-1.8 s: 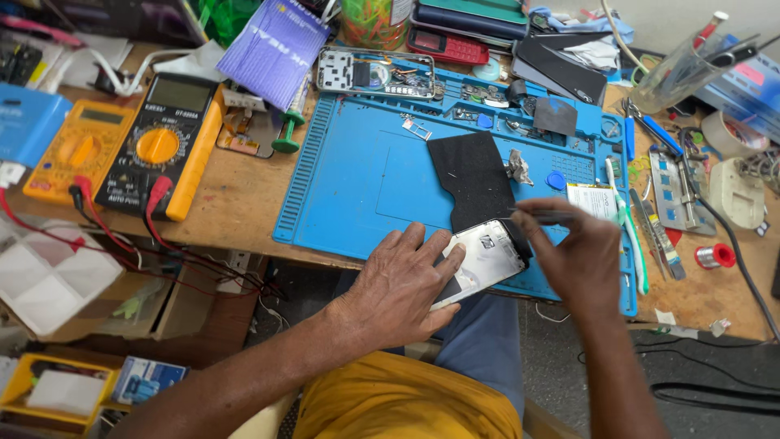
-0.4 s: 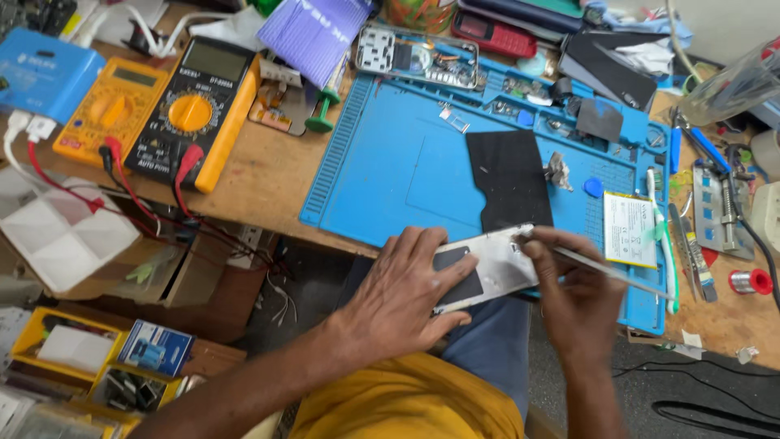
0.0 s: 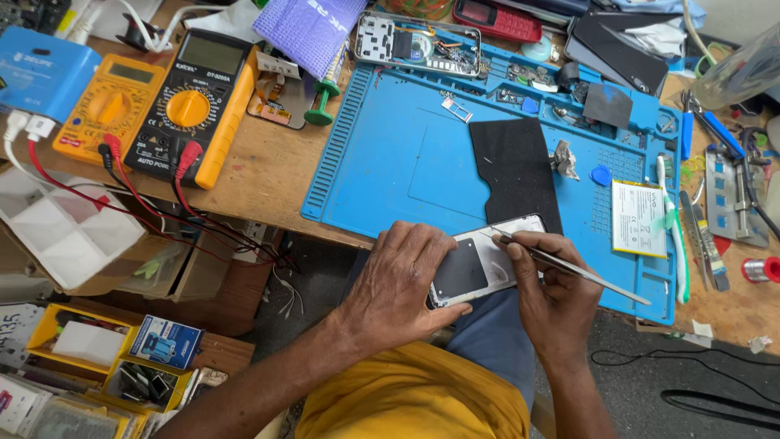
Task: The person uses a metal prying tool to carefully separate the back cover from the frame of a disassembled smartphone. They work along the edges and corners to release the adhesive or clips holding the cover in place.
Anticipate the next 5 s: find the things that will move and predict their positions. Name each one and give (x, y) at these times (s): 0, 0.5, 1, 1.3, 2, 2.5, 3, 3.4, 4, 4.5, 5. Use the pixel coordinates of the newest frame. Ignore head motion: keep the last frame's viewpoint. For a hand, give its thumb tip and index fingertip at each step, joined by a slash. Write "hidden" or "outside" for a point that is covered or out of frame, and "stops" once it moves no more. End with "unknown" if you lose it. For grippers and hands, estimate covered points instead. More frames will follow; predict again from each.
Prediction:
metal tweezers: (570, 266) (560, 268) (560, 268) (561, 267) (557, 273) (560, 221) (553, 208) (578, 205) (540, 293) (508, 319) (493, 311)
left hand: (461, 314)/(452, 245) (463, 314)/(450, 249) (464, 313)/(446, 253) (463, 314)/(447, 253) (464, 315)/(446, 256) (463, 313)/(444, 262) (461, 312)/(443, 263) (459, 315)/(440, 265) (460, 314)/(441, 261) (440, 319)/(416, 252) (439, 318)/(415, 257)
right hand: (514, 250)/(518, 239) (507, 250)/(508, 238) (506, 250)/(508, 237) (506, 251)/(509, 239) (494, 253)/(497, 240) (495, 229)/(498, 216) (504, 217)/(509, 202) (526, 209)/(523, 197) (487, 267)/(489, 258) (456, 275)/(459, 257) (464, 272)/(465, 254)

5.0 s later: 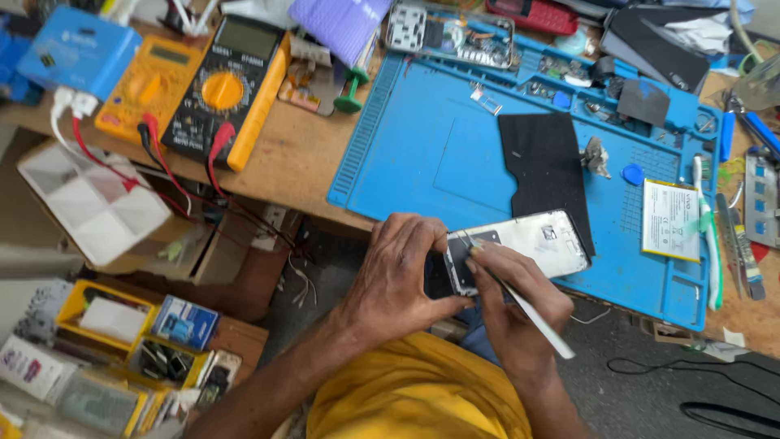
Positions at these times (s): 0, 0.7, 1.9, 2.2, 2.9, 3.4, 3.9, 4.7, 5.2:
silver smartphone frame with black patch: (517, 252) (519, 253) (513, 251) (513, 250) (515, 242) (535, 249) (557, 255) (546, 266) (538, 232)
metal tweezers: (522, 301) (539, 308) (524, 299) (529, 301) (569, 296) (701, 361) (607, 346) (626, 242) (588, 281)
left hand: (464, 305)/(445, 242) (463, 304)/(441, 245) (459, 305)/(434, 232) (459, 305)/(436, 233) (461, 290)/(447, 213) (503, 318)/(481, 252) (565, 369)/(535, 341) (492, 301)/(496, 192) (501, 284)/(469, 199)
right hand: (493, 260)/(496, 242) (478, 262)/(484, 247) (473, 270)/(478, 250) (476, 272)/(479, 253) (515, 264)/(519, 252) (668, 306)/(667, 296) (585, 309)/(607, 269) (579, 234)/(563, 205) (563, 258)/(557, 233)

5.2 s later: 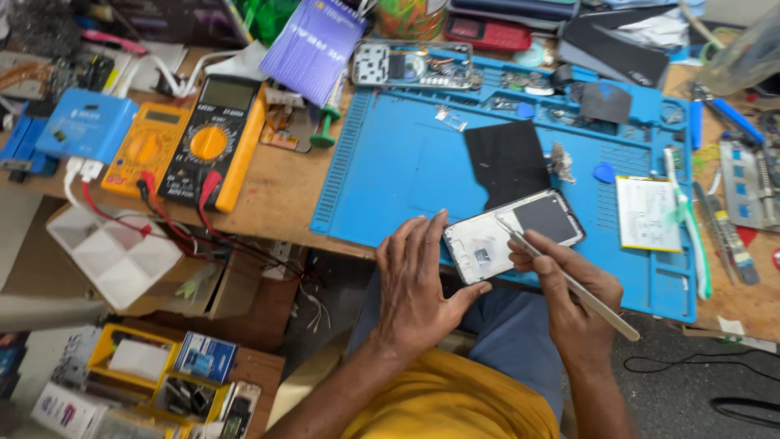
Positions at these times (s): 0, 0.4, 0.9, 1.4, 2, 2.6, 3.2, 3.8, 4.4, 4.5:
metal tweezers: (569, 280) (527, 295) (524, 293) (522, 289) (522, 292) (519, 292) (519, 291) (518, 289) (518, 289) (517, 280)
left hand: (486, 291)/(442, 212) (480, 292)/(433, 205) (477, 296)/(428, 205) (478, 294)/(426, 200) (474, 293)/(433, 201) (475, 292)/(433, 201) (475, 291)/(435, 200) stops
right hand: (541, 260)/(535, 236) (486, 265)/(487, 243) (479, 263)/(479, 245) (477, 262)/(478, 244) (476, 263)/(475, 247) (479, 263)/(478, 245) (476, 263)/(476, 245) (478, 261)/(478, 244) (479, 255)/(480, 239) (483, 248)/(482, 234)

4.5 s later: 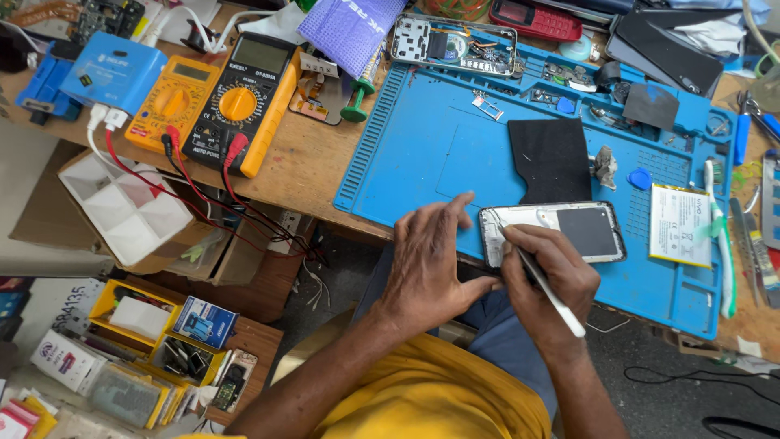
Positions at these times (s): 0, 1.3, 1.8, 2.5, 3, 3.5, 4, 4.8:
metal tweezers: (540, 279) (551, 296) (563, 293) (587, 269) (616, 217) (620, 193) (647, 195) (629, 271)
left hand: (493, 288)/(469, 192) (497, 277)/(479, 186) (498, 280)/(484, 188) (495, 278)/(494, 198) (498, 278)/(500, 207) stops
right hand: (507, 244)/(508, 229) (515, 246)/(517, 234) (527, 244)/(531, 229) (546, 236)/(550, 221) (551, 205)/(558, 194) (573, 187)/(577, 187) (598, 192)/(596, 186) (594, 227)/(599, 214)

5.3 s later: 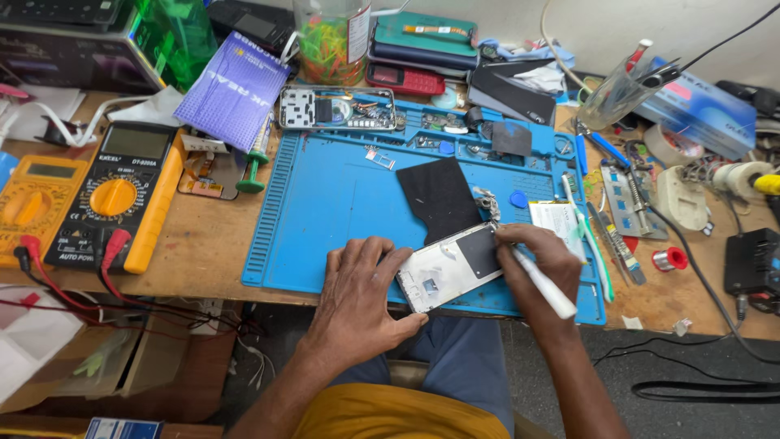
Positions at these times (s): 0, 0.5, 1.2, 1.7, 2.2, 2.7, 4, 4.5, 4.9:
silver smartphone frame with black patch: (451, 267) (453, 274) (435, 273) (434, 276) (434, 274) (443, 272) (452, 268) stops
metal tweezers: (534, 273) (587, 242) (518, 223) (518, 223) (518, 223) (607, 226) (543, 301) (541, 304) (552, 297)
crumpled grey wad of film: (486, 202) (486, 202) (494, 203) (493, 213) (468, 150) stops
left hand: (421, 321)/(406, 252) (412, 325)/(400, 255) (386, 325)/(381, 249) (384, 325)/(382, 252) (388, 329)/(382, 246) (436, 323)/(453, 249) (428, 305)/(454, 258) stops
right hand: (499, 244)/(501, 230) (538, 220)/(539, 217) (497, 204)/(490, 192) (495, 213)/(491, 201) (508, 204)/(516, 182) (594, 231)/(624, 191) (504, 266)/(509, 253) (504, 259)/(506, 250) (514, 264)/(515, 252)

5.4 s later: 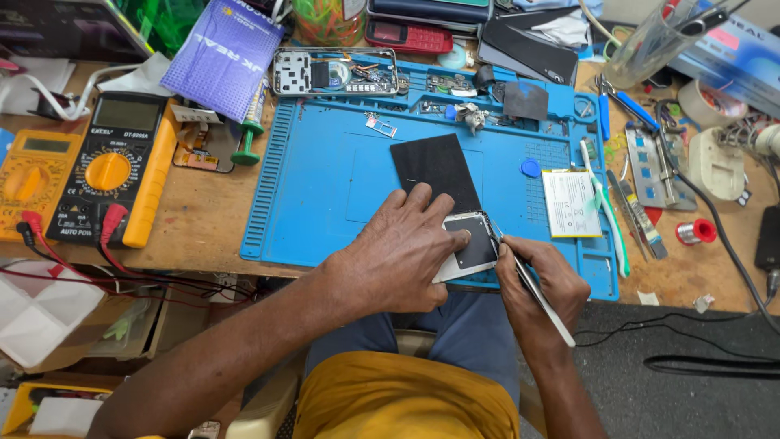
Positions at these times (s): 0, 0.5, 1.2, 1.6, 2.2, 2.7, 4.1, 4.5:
metal tweezers: (534, 288) (529, 286) (524, 290) (521, 286) (527, 287) (531, 276) (532, 268) (542, 264)

